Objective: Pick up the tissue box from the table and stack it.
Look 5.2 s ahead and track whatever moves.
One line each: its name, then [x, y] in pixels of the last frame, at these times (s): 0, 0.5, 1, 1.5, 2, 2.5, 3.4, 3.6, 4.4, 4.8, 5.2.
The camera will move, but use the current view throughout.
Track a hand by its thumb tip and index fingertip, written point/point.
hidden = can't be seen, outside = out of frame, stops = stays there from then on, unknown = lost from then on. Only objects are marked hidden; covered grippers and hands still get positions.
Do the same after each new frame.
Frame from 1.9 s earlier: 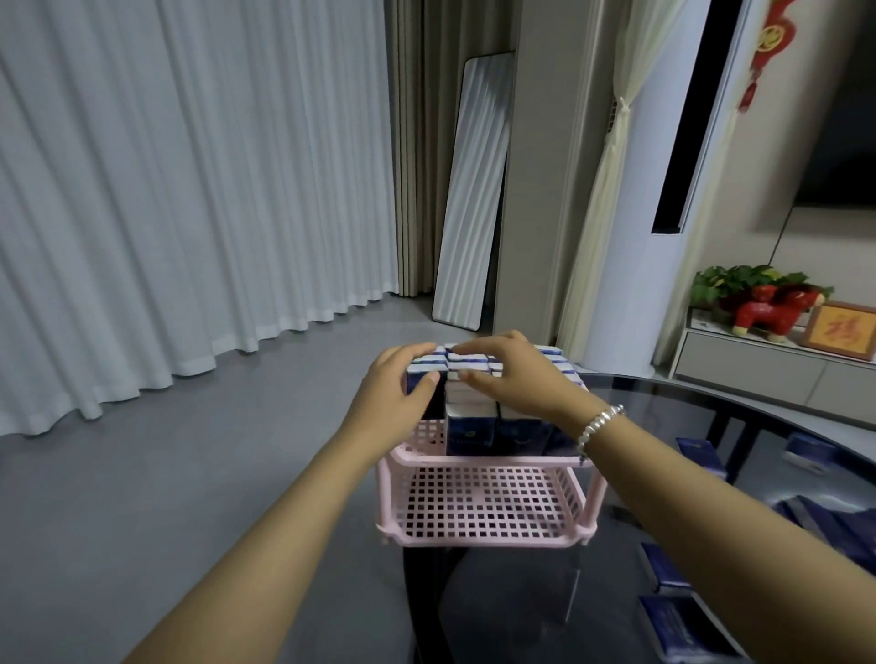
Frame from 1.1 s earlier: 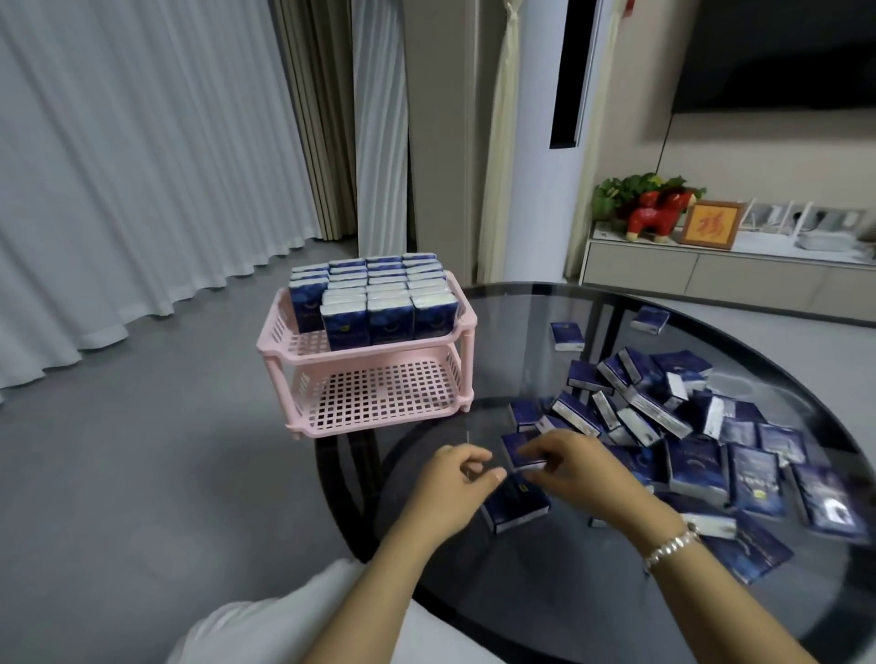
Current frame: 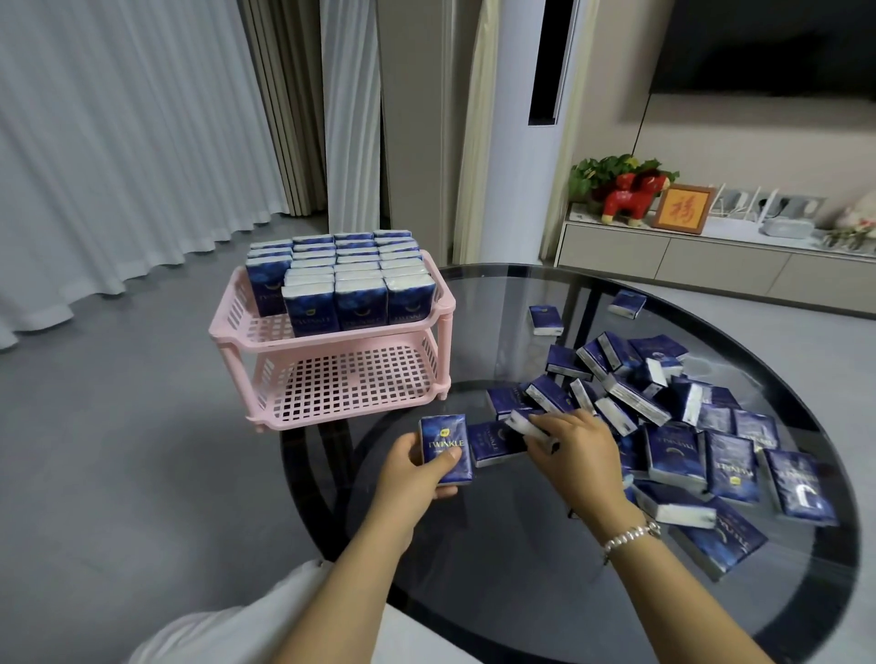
stack of blue tissue packs: [445, 448] [446, 453] [452, 456] [425, 437] [405, 434] [433, 440] [485, 453] [477, 451] [482, 455] [453, 454] [451, 457]
blue tissue pack: [528, 427] [514, 447] [490, 442] hidden hidden hidden hidden hidden hidden hidden hidden
blue tissue pack: [493, 442] [493, 442] [493, 442] [493, 442] [456, 444] [483, 435] hidden hidden hidden hidden hidden
blue tissue pack: hidden hidden hidden hidden [588, 455] [588, 455] [575, 453] [564, 453] [488, 451] hidden hidden
left hand: [454, 446]/[443, 431] [449, 447]/[442, 436] [449, 429]/[457, 431] [427, 429]/[420, 413] [405, 429]/[395, 410] [436, 434]/[421, 403] [482, 441]/[463, 418] [474, 439]/[461, 417] [487, 444]/[467, 412] [462, 486]/[421, 397] [464, 500]/[412, 411]
right hand: [532, 443]/[535, 432] [505, 456]/[523, 395] [483, 425]/[482, 408] [488, 418]/[498, 430] [446, 457]/[463, 420] [490, 410]/[485, 388] [570, 450]/[593, 428] [561, 457]/[566, 425] [484, 418]/[480, 389] [475, 487]/[463, 400] [472, 502]/[455, 411]

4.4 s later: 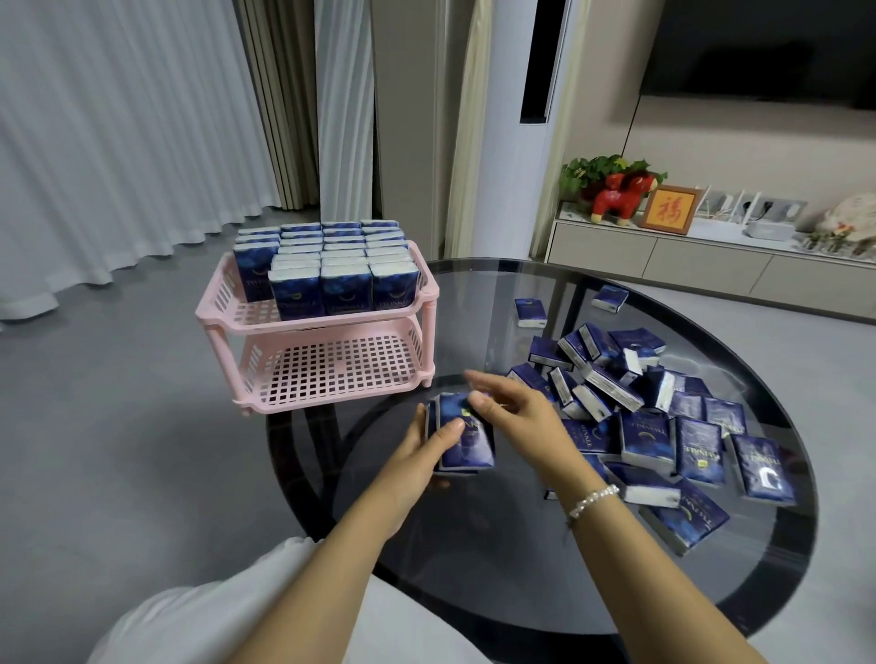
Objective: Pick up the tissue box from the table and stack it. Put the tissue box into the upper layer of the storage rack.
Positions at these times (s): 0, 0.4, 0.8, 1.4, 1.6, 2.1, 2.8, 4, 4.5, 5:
stack of blue tissue packs: [461, 434] [434, 435] [433, 438] [374, 374] [314, 331] [215, 256] [240, 279] [248, 288] stops
stack of blue tissue packs: [566, 478] [566, 478] [566, 478] [566, 478] [566, 478] [566, 478] [566, 478] [566, 478] [590, 482] [557, 475]
blue tissue pack: hidden hidden hidden hidden hidden hidden hidden hidden [648, 489] [626, 486]
left hand: [466, 424]/[449, 396] [442, 465]/[404, 381] [444, 479]/[396, 394] [384, 404]/[363, 316] [325, 358]/[299, 269] [229, 273]/[214, 211] [256, 315]/[247, 238] [471, 363]/[469, 344] [573, 453]/[566, 433] [560, 492]/[552, 449]
right hand: [464, 399]/[461, 372] [454, 466]/[446, 384] [452, 481]/[437, 394] [390, 394]/[381, 313] [335, 346]/[334, 264] [233, 270]/[241, 207] [243, 276]/[256, 227] [520, 374]/[505, 356] [639, 486]/[634, 461] [619, 510]/[623, 474]

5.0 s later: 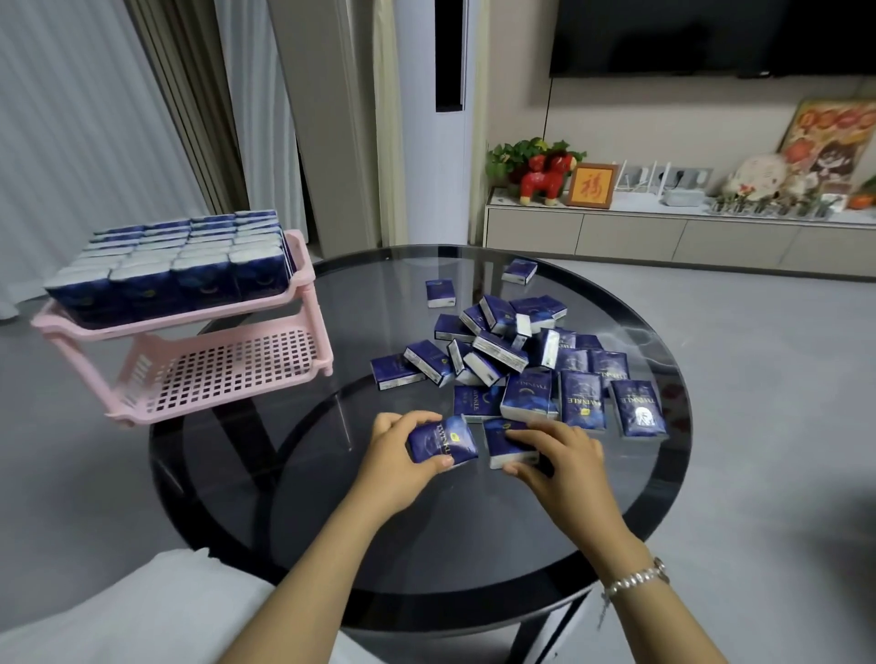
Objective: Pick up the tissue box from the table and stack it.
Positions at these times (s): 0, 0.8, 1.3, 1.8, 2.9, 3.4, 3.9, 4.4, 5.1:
stack of blue tissue packs: [442, 441] [430, 448] [443, 419] [425, 411] [443, 429] [455, 433] [434, 428] [410, 422] [382, 429]
blue tissue pack: [511, 442] [441, 416] hidden hidden hidden hidden hidden hidden hidden
blue tissue pack: [528, 393] [528, 393] [528, 393] [520, 389] [442, 423] hidden hidden hidden hidden
blue tissue pack: [557, 455] [557, 455] [557, 455] [557, 455] [557, 455] [553, 461] [508, 463] [443, 411] hidden
left hand: [448, 458]/[441, 417] [411, 420]/[427, 414] [438, 416]/[432, 410] [424, 407]/[406, 394] [433, 417]/[434, 402] [453, 430]/[445, 420] [430, 429]/[423, 412] [424, 421]/[406, 400] [382, 457]/[368, 392]
right hand: [504, 466]/[508, 432] [445, 448]/[447, 416] [467, 428]/[459, 417] [492, 397]/[533, 370] [432, 388]/[422, 374] [537, 455]/[558, 422] [497, 449]/[517, 439] [462, 407]/[481, 425] [397, 452]/[388, 376]

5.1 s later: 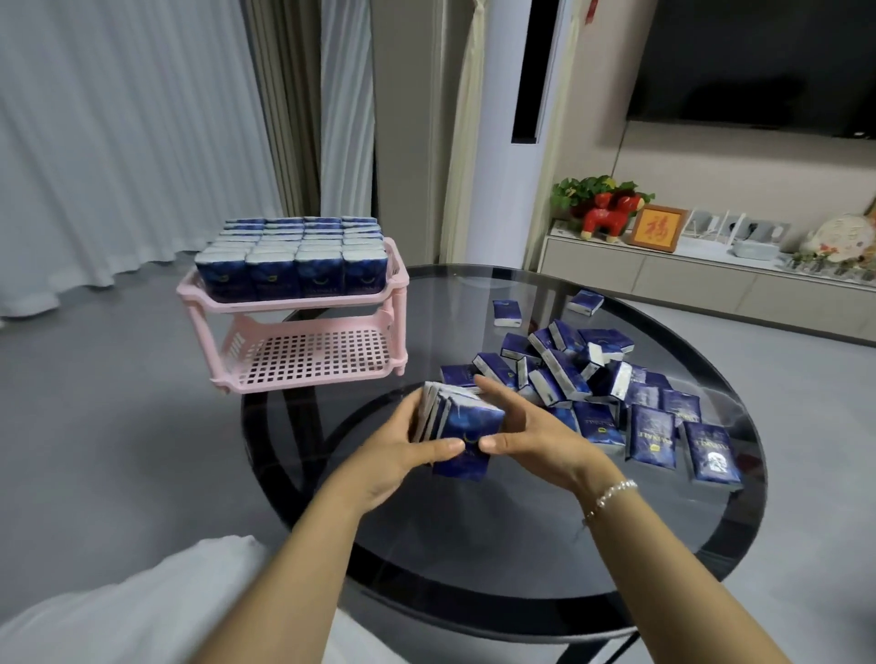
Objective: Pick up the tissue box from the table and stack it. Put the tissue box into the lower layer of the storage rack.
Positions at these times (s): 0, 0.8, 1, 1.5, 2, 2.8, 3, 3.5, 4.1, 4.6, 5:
stack of blue tissue packs: [458, 430] [416, 413] [380, 382] [362, 344] [372, 334] stops
stack of blue tissue packs: [460, 376] [460, 376] [460, 376] [460, 376] [460, 376] [460, 376] [460, 376] [460, 376] [444, 397] [431, 398] [458, 416]
blue tissue pack: [495, 370] [495, 370] [495, 370] [495, 370] [495, 370] [495, 370] [495, 370] [489, 365] [473, 380] [475, 378] [467, 412]
left hand: [466, 454]/[447, 394] [424, 446]/[402, 372] [386, 412]/[364, 351] [370, 357]/[345, 317] [377, 342]/[370, 317] [379, 346]/[365, 323] [378, 352]/[364, 328] [440, 371]/[438, 361] [450, 401]/[434, 389] [423, 390]/[425, 383] [454, 396]/[452, 400]
right hand: [477, 453]/[469, 382] [431, 437]/[424, 373] [393, 397]/[395, 346] [399, 351]/[401, 344] [399, 350]/[401, 343] [402, 352]/[404, 336] [411, 351]/[414, 339] [489, 365]/[496, 359] [469, 386]/[479, 372] [472, 393]/[481, 357] [475, 422]/[458, 374]

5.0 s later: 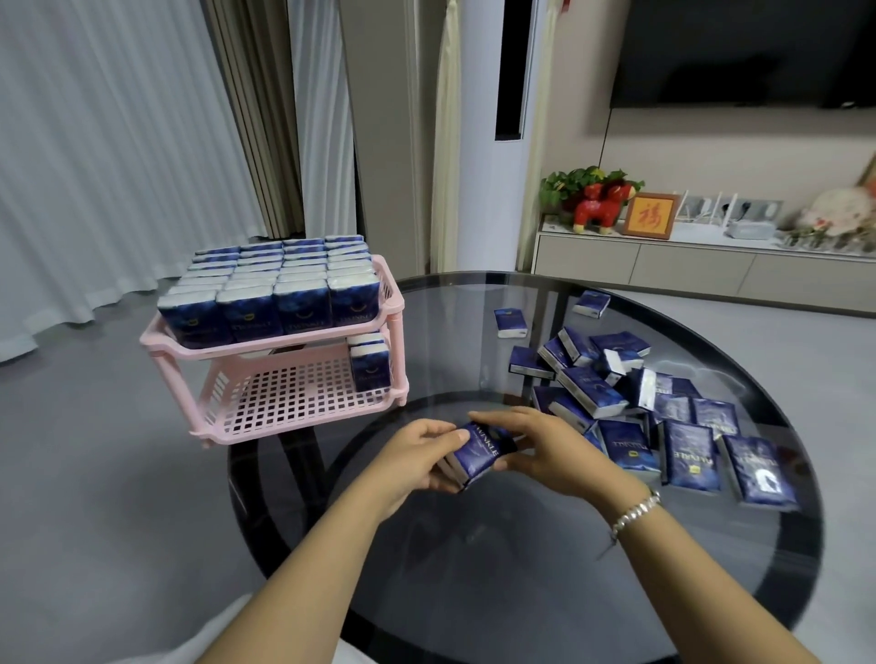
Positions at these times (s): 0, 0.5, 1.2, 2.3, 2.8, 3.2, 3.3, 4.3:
stack of blue tissue packs: [472, 455] [476, 426] [458, 439] [467, 441] [462, 447] [382, 418] [367, 411] [363, 370]
blue tissue pack: [591, 392] [581, 387] [511, 414] hidden hidden hidden hidden hidden
left hand: [466, 432]/[462, 433] [472, 432]/[474, 427] [448, 413]/[464, 413] [463, 476]/[453, 409] [471, 474]/[449, 404] [391, 441]/[372, 387] [376, 432]/[358, 381] [367, 378]/[345, 332]
right hand: [492, 460]/[468, 405] [575, 399]/[595, 376] [520, 435]/[523, 375] [486, 465]/[474, 388] [481, 470]/[471, 395] [420, 399]/[420, 368] [418, 385]/[421, 360] [391, 389]/[396, 369]

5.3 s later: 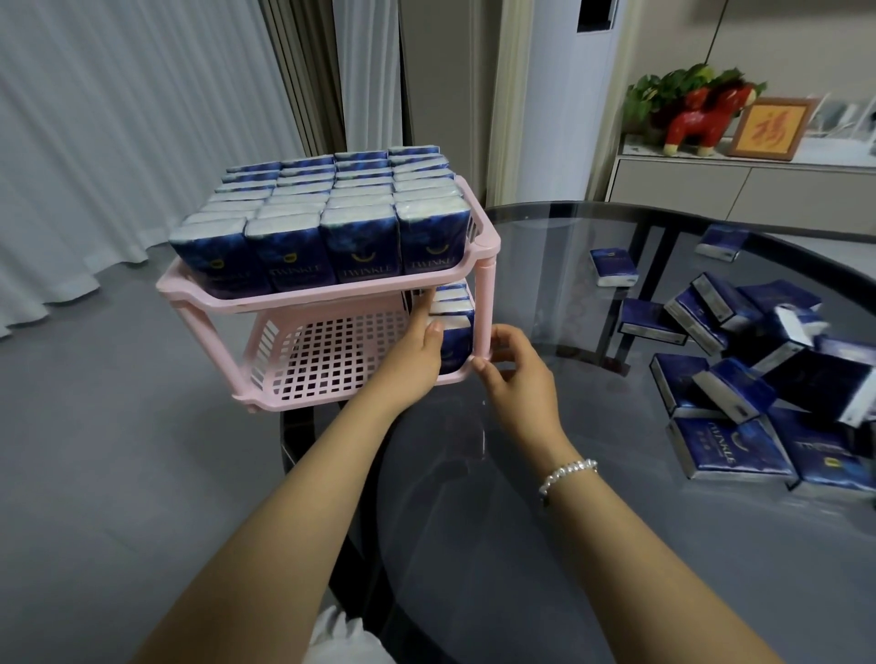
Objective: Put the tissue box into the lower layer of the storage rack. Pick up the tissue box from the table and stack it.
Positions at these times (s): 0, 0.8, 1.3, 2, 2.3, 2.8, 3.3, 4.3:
stack of blue tissue packs: [453, 333] [504, 345] [506, 347] [501, 355] stops
blue tissue pack: [683, 385] [683, 385] [683, 385] [683, 385] [692, 383] [672, 386] [570, 417] [551, 404]
blue tissue pack: [734, 389] [734, 389] [734, 389] [734, 389] [764, 399] [722, 429] [643, 411] [661, 382]
blue tissue pack: [731, 448] [731, 448] [731, 448] [731, 448] [731, 448] [700, 462] [677, 508] [678, 502]
left hand: [438, 318]/[435, 278] [498, 336]/[462, 349] [507, 340]/[490, 376] [660, 408]/[641, 422] [729, 384]/[693, 348] [684, 388]/[674, 380] [585, 448]/[579, 426] [566, 406]/[550, 384]
right hand: [474, 357]/[478, 331] [540, 353]/[542, 344] [538, 359]/[540, 346] [764, 428]/[759, 396] [762, 425]/[760, 387] [729, 428]/[713, 388] [680, 444]/[673, 394] [665, 359]/[673, 348]

